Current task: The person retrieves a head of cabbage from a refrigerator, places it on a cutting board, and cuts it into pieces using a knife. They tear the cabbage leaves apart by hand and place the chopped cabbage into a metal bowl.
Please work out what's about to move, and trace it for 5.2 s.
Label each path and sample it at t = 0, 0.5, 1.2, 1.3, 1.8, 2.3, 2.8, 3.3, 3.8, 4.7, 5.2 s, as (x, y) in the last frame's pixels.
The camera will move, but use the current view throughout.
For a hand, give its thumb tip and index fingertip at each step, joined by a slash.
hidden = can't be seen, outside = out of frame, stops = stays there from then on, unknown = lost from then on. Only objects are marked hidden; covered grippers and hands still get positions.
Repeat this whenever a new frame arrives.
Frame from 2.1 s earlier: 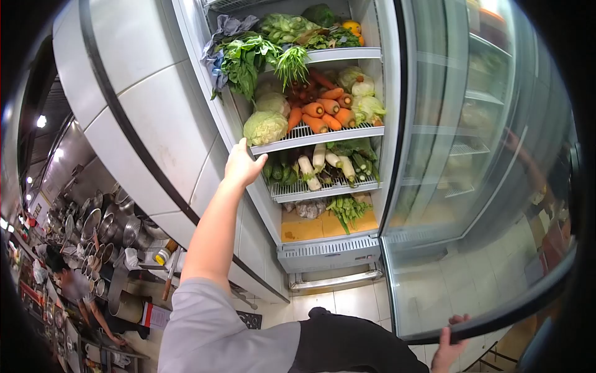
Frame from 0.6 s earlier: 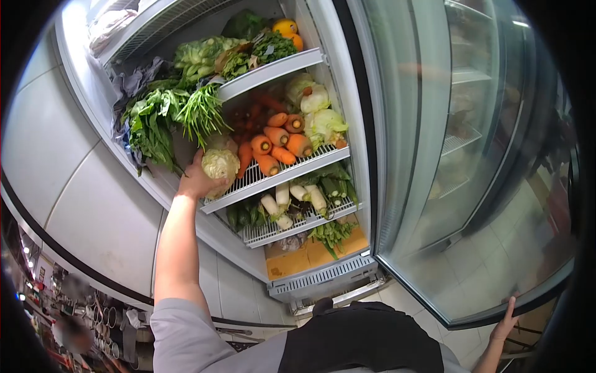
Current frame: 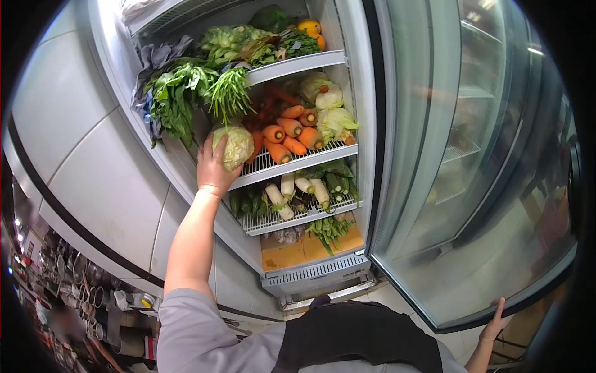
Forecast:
pale green cabbage: (233, 146) (235, 194) (224, 329) (231, 352) outside outside outside hidden hidden hidden hidden
glass refrigerator door: (470, 168) (460, 179) (467, 191) (468, 198) (443, 257) (354, 331) hidden hidden hidden hidden hidden
left hand: (237, 165)/(226, 135) (210, 203)/(226, 184) (210, 334)/(214, 316) (215, 356)/(219, 340) outside outside outside unknown
right hand: (504, 301)/(504, 299) (504, 300)/(496, 305) (497, 304)/(496, 304) (486, 313)/(487, 311) (401, 372)/(411, 364) (290, 349)/(305, 337) (197, 352)/(199, 344) (119, 358)/(119, 355) outside unknown

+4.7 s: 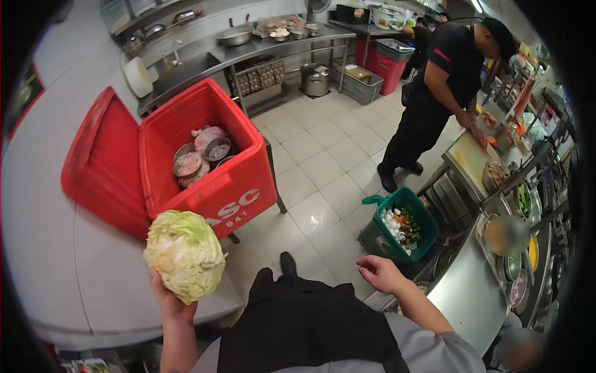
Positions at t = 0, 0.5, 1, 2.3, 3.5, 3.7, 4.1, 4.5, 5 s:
pale green cabbage: (184, 255) (230, 94) (285, 50) (381, 33) (443, 43) (447, 45) (458, 51) (463, 53) (463, 50)
left hand: (148, 268)/(166, 242) (206, 91)/(218, 90) (274, 42)/(276, 48) (376, 25)/(379, 31) (441, 38)/(442, 43) (444, 40)/(445, 44) (456, 47)/(456, 51) (462, 49)/(462, 52) (462, 46)/(462, 49)
right hand: (361, 270)/(359, 264) (373, 210)/(375, 211) (381, 134)/(382, 137) (418, 93)/(418, 96) (463, 95)/(462, 95) (471, 90)/(471, 91) (473, 88)/(472, 90) (474, 86)/(474, 88) (482, 72)/(482, 73)

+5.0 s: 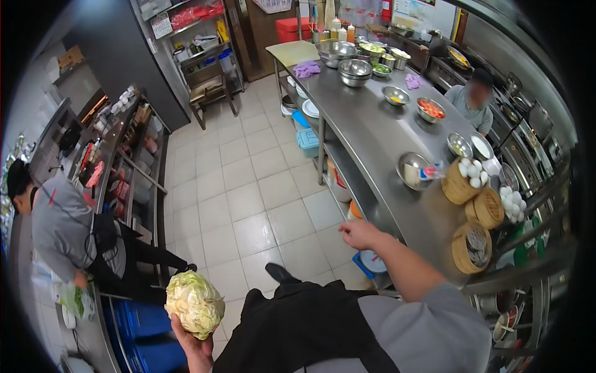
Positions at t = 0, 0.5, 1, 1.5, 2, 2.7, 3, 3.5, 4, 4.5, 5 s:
pale green cabbage: (195, 303) (182, 163) (181, 91) (196, 65) (222, 49) (259, 33) (262, 32) (263, 30) (257, 30) (258, 32) (272, 36)
large black-handled knife: hidden hidden (326, 48) (326, 48) (326, 48) (328, 52) (328, 54) (328, 46) (330, 47) (324, 44) (304, 44)
left hand: (168, 315)/(181, 298) (161, 163)/(175, 161) (170, 88)/(176, 91) (188, 61)/(192, 65) (214, 45)/(219, 49) (252, 27)/(258, 30) (255, 27)/(262, 29) (257, 24)/(263, 27) (250, 25)/(257, 27) (251, 26)/(258, 29) (268, 31)/(274, 34)
right hand: (345, 236)/(341, 232) (299, 170)/(298, 171) (281, 78)/(282, 79) (307, 65)/(309, 67) (302, 47)/(306, 48) (328, 45)/(336, 43) (331, 47)/(340, 45) (324, 47)/(331, 42) (325, 47)/(333, 45) (316, 45)/(325, 46) (284, 46)/(291, 43)

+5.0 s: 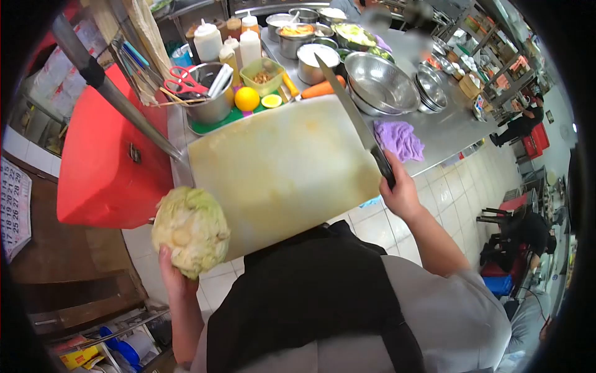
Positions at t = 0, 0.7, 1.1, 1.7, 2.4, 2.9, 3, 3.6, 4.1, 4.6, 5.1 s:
pale green cabbage: (191, 231) (320, 151) (312, 153) (321, 145) (320, 151) (319, 151) (318, 152) (312, 148) (311, 147) (307, 151) (302, 146)
large black-handled knife: (359, 126) (381, 180) (373, 158) (356, 154) (364, 157) (354, 157) (354, 157) (335, 147) (322, 147) (311, 150) (331, 156)
left hand: (161, 246)/(172, 224) (316, 148)/(290, 141) (312, 161)/(281, 134) (314, 144)/(302, 122) (311, 150)/(301, 129) (309, 156)/(302, 132) (311, 154)/(302, 132) (303, 150)/(293, 129) (298, 151)/(291, 129) (290, 145)/(300, 126) (290, 135)/(294, 119)
right hand: (381, 177)/(386, 154) (405, 215)/(401, 208) (406, 198)/(403, 188) (393, 193)/(390, 178) (402, 196)/(400, 181) (403, 193)/(401, 179) (404, 193)/(402, 179) (398, 179)/(393, 171) (367, 167)/(361, 163) (349, 169)/(347, 163) (370, 173)/(364, 168)

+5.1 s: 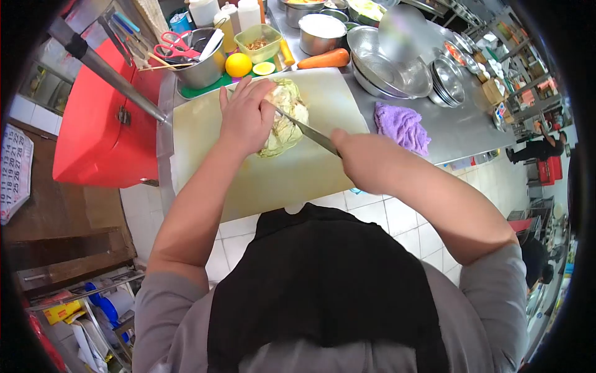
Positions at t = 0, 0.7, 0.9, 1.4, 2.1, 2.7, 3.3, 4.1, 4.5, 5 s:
pale green cabbage: (278, 117) (277, 116) (261, 143) (255, 148) (247, 152) (239, 147) (254, 152) (252, 148) (245, 134) (258, 156)
large black-handled knife: (307, 131) (335, 166) (361, 166) (403, 132) (398, 152) (373, 154) (377, 152) (352, 156) (365, 160) (300, 167)
left hand: (264, 103)/(272, 86) (276, 96)/(270, 75) (262, 113)/(257, 78) (240, 138)/(231, 99) (233, 152)/(225, 143) (220, 152)/(216, 126) (234, 159)/(206, 118) (257, 157)/(238, 122) (241, 134)/(234, 120) (229, 109)/(191, 82)
right hand: (348, 157)/(344, 151) (370, 196)/(366, 187) (385, 210)/(379, 200) (420, 161)/(401, 156) (408, 179)/(394, 159) (392, 203)/(382, 185) (393, 208)/(385, 190) (378, 206)/(370, 191) (389, 213)/(382, 199) (351, 205)/(343, 186)

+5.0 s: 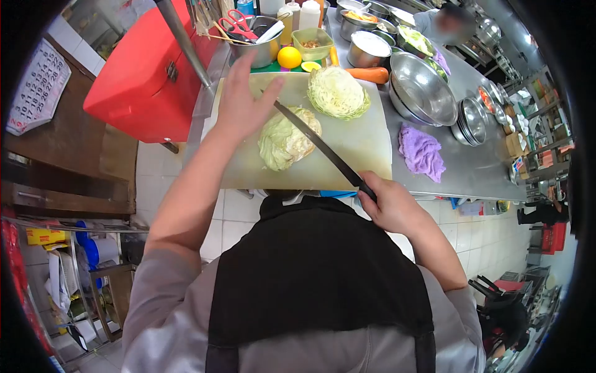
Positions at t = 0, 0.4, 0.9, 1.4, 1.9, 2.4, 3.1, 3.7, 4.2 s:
pale green cabbage: (289, 138) (289, 138) (289, 138) (289, 138) (276, 147) (286, 149) (276, 138) stops
large black-handled knife: (326, 150) (315, 142) (308, 146) (310, 149) (337, 149) (337, 153) (327, 152) (318, 158) (303, 146)
left hand: (280, 83)/(255, 52) (308, 77)/(296, 53) (296, 81)/(292, 66) (273, 92)/(251, 82) (268, 129)/(268, 144) (300, 130)/(288, 142) (278, 143)/(258, 119) (280, 141)/(258, 128) (283, 142)/(260, 124)
right hand: (362, 196)/(359, 177) (360, 183)/(365, 177) (343, 179)/(348, 172) (342, 182)/(347, 178) (369, 184)/(372, 179) (366, 193)/(371, 186) (362, 198)/(360, 181) (368, 206)/(364, 193) (333, 177)/(331, 175)

